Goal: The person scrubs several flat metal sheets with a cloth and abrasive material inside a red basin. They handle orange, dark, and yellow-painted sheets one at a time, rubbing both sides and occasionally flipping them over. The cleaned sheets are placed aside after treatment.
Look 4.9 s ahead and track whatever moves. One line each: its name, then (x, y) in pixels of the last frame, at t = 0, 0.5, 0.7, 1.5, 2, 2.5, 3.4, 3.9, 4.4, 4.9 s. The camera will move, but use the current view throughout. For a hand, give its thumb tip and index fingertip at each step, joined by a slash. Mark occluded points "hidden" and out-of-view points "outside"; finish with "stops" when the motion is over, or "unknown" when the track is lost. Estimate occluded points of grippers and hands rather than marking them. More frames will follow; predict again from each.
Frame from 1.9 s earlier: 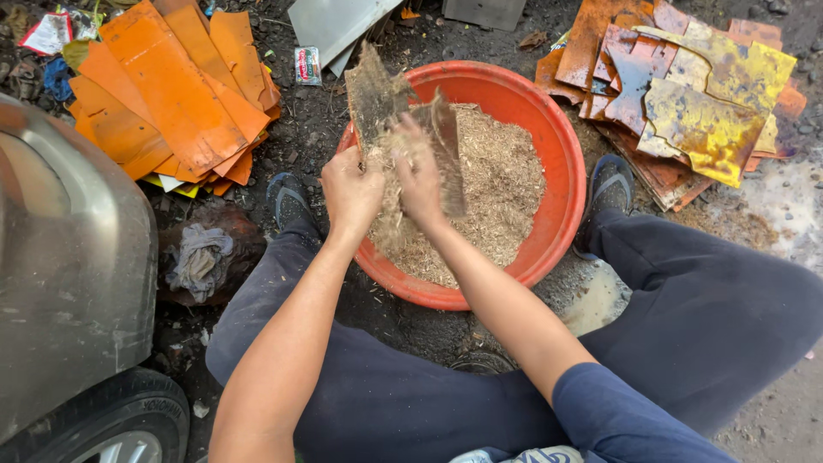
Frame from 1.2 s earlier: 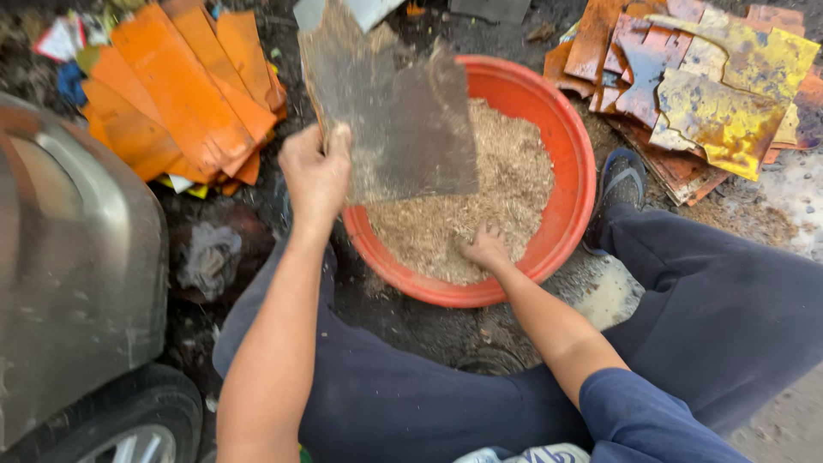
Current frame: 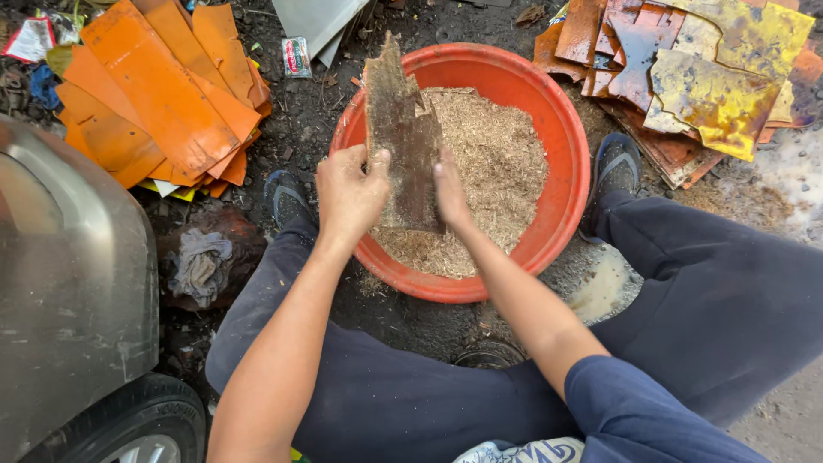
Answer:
torn orange and dark metal sheet: (401, 141) (393, 155) (398, 159) (415, 187) (405, 195) (427, 214) (422, 202) (413, 193) (409, 233) (406, 203)
left hand: (385, 153)/(373, 170) (364, 154)/(359, 162) (369, 155)/(358, 170) (382, 181)/(368, 197) (387, 183)/(370, 197) (405, 214)/(402, 220) (408, 212)/(397, 219) (391, 193)/(378, 201) (397, 222)/(388, 222) (393, 220)/(389, 218)
right hand: (434, 171)/(442, 154) (483, 236)/(512, 201) (470, 243)/(487, 223) (489, 169)/(511, 156) (485, 196)/(482, 183) (418, 122)/(424, 106) (455, 175)/(472, 152) (469, 172)/(466, 164) (410, 168)/(421, 164) (424, 200)/(428, 201)

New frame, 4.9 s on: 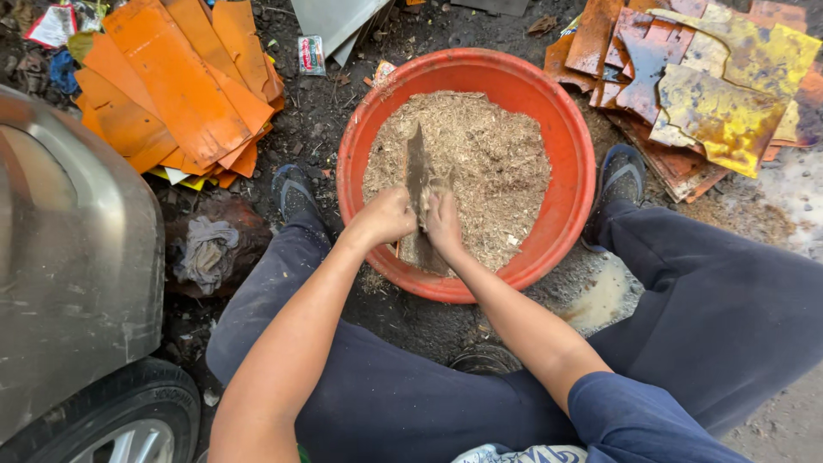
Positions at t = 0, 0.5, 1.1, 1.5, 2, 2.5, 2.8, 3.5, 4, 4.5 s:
torn orange and dark metal sheet: (418, 199) (419, 208) (425, 201) (427, 203) (433, 202) (427, 219) (427, 205) (432, 192) (437, 199) (428, 192)
left hand: (405, 215)/(401, 213) (402, 219)/(397, 219) (402, 210)/(397, 203) (409, 210)/(404, 204) (416, 206)/(412, 199) (418, 182)/(396, 133) (414, 167)/(396, 140) (418, 176)/(420, 160) (420, 187)/(412, 179) (410, 185)/(400, 189)
right hand: (435, 198)/(438, 200) (436, 187)/(439, 187) (464, 255)/(472, 225) (435, 190)/(442, 177) (459, 256)/(472, 231) (476, 203)/(476, 194) (424, 174)/(409, 174) (439, 183)/(442, 175) (523, 139)/(519, 155) (474, 260)/(485, 235)

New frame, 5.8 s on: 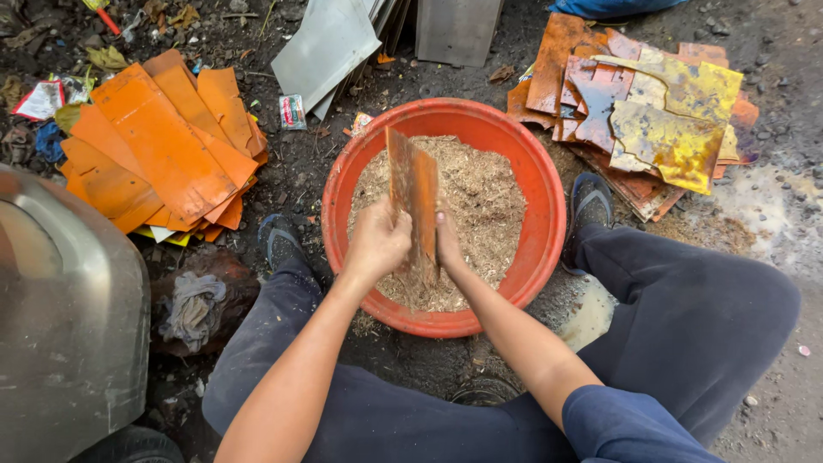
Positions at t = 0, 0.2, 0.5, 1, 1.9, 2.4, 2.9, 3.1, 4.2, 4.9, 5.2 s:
torn orange and dark metal sheet: (414, 206) (400, 182) (385, 185) (418, 152) (430, 136) (400, 162) (436, 142) (434, 141) (488, 109) (430, 132) (417, 124)
gray cloth rag: (194, 307) (194, 307) (194, 307) (194, 307) (194, 307) (194, 307) (190, 296) (202, 291) (374, 228) (333, 136) (405, 178)
left hand: (404, 216)/(406, 208) (380, 193)/(382, 170) (363, 194)/(365, 179) (360, 162)/(347, 147) (371, 185)/(365, 163) (357, 182)/(331, 178) (209, 312)/(173, 301) (196, 303)/(178, 289) (357, 265)/(374, 249) (344, 162)/(360, 140) (394, 205)/(416, 194)
right hand: (435, 217)/(435, 209) (454, 219)/(458, 220) (427, 209)/(428, 188) (436, 193)/(436, 193) (477, 178)/(469, 171) (461, 182)/(451, 183) (477, 187)/(466, 186) (472, 186)/(466, 185) (498, 159)/(501, 138) (449, 195)/(460, 164) (433, 195)/(439, 170)

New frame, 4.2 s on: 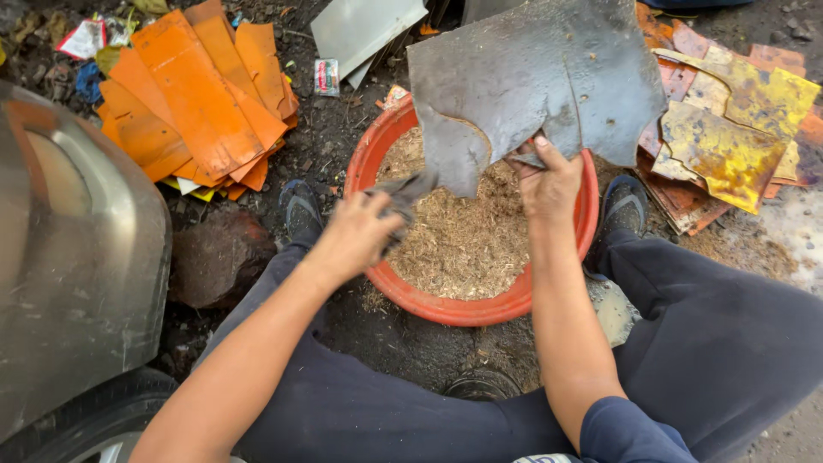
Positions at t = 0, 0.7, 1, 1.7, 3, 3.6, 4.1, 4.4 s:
torn orange and dark metal sheet: (534, 87) (469, 108) (456, 98) (397, 181) (455, 117) (483, 106) (533, 153) (543, 149)
gray cloth rag: (401, 203) (369, 103) (439, 153) (378, 94) (379, 142) (425, 141) (377, 124) (382, 121)
left hand: (380, 240)/(398, 225) (377, 132)/(395, 110) (423, 181)/(448, 171) (374, 118)/(386, 88) (379, 163)/(388, 137) (415, 147)/(433, 125) (365, 131)/(377, 105) (372, 130)/(387, 106)
right hand: (538, 142)/(543, 120) (482, 175)/(496, 145) (465, 175)/(473, 149) (401, 228)/(400, 215) (467, 183)/(480, 155) (495, 174)/(504, 150) (553, 185)/(559, 174) (567, 167)/(565, 162)

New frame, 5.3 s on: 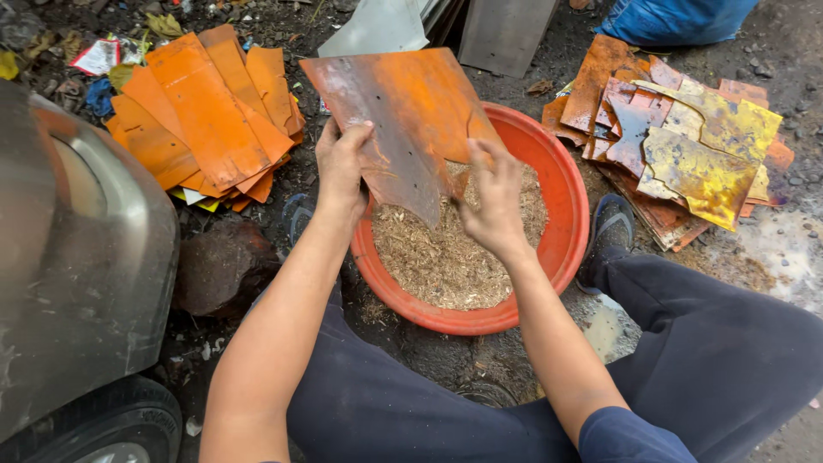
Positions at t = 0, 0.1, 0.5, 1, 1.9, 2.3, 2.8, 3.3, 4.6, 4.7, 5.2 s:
torn orange and dark metal sheet: (405, 122) (402, 115) (471, 130) (516, 132) (555, 130) (513, 126) (462, 147) (476, 152) (435, 133) (416, 124) (407, 139)
gray cloth rag: (358, 135) (354, 135) (334, 136) (426, 144) (451, 228) (448, 193) (458, 206) (460, 232) (463, 184) (459, 175) (431, 144)
left hand: (365, 124)/(360, 105) (360, 124)/(352, 104) (329, 107)/(315, 96) (430, 186)/(449, 164) (440, 255)/(469, 242) (433, 197)/(454, 171) (450, 228)/(477, 205) (446, 259)/(480, 240) (407, 194)/(408, 176) (402, 191)/(403, 174) (409, 213)/(413, 198)
right hand: (471, 201)/(476, 152) (470, 188)/(477, 164) (491, 174)/(488, 158) (500, 183)/(493, 169) (548, 159)/(539, 146) (514, 167)/(500, 152) (508, 179)/(479, 179) (519, 172)/(493, 163) (523, 145)/(486, 152) (518, 147)/(497, 160) (459, 135)/(457, 120)

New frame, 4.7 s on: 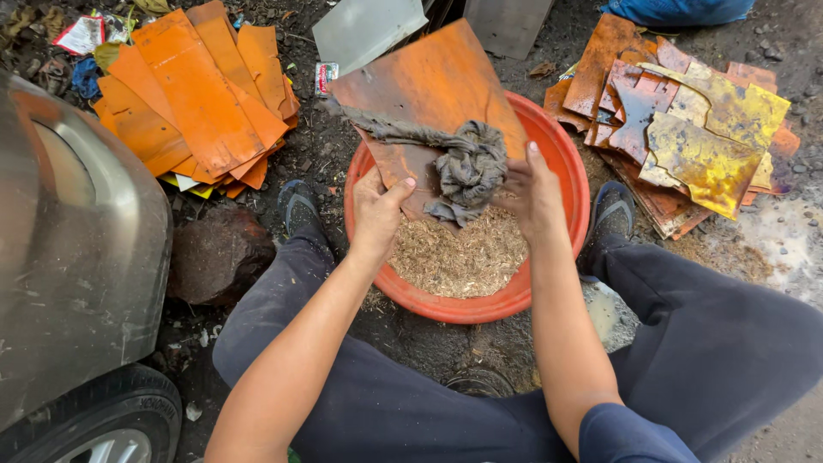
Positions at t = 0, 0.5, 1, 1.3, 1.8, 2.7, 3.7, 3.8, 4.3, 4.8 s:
torn orange and dark metal sheet: (427, 109) (418, 126) (411, 128) (424, 155) (400, 102) (427, 138) (460, 112) (460, 107) (394, 114) (409, 107)
gray cloth rag: (468, 165) (440, 132) (538, 100) (435, 103) (542, 167) (520, 154) (516, 183) (539, 180) (565, 148) (461, 122)
left hand: (410, 180)/(412, 162) (417, 203)/(421, 188) (386, 172)/(392, 168) (403, 194)/(411, 189) (365, 160)/(373, 154) (392, 162)/(400, 159) (402, 130)/(359, 112) (387, 143)/(358, 147) (371, 151)/(379, 156) (390, 163)/(399, 162)
right hand: (531, 136)/(508, 149) (470, 122)/(469, 106) (561, 83)/(553, 80) (447, 94)/(445, 70) (571, 131)/(564, 131) (520, 147)/(522, 144) (532, 141)/(531, 103) (561, 140)/(553, 103) (589, 112)/(581, 103) (451, 144)/(456, 131)

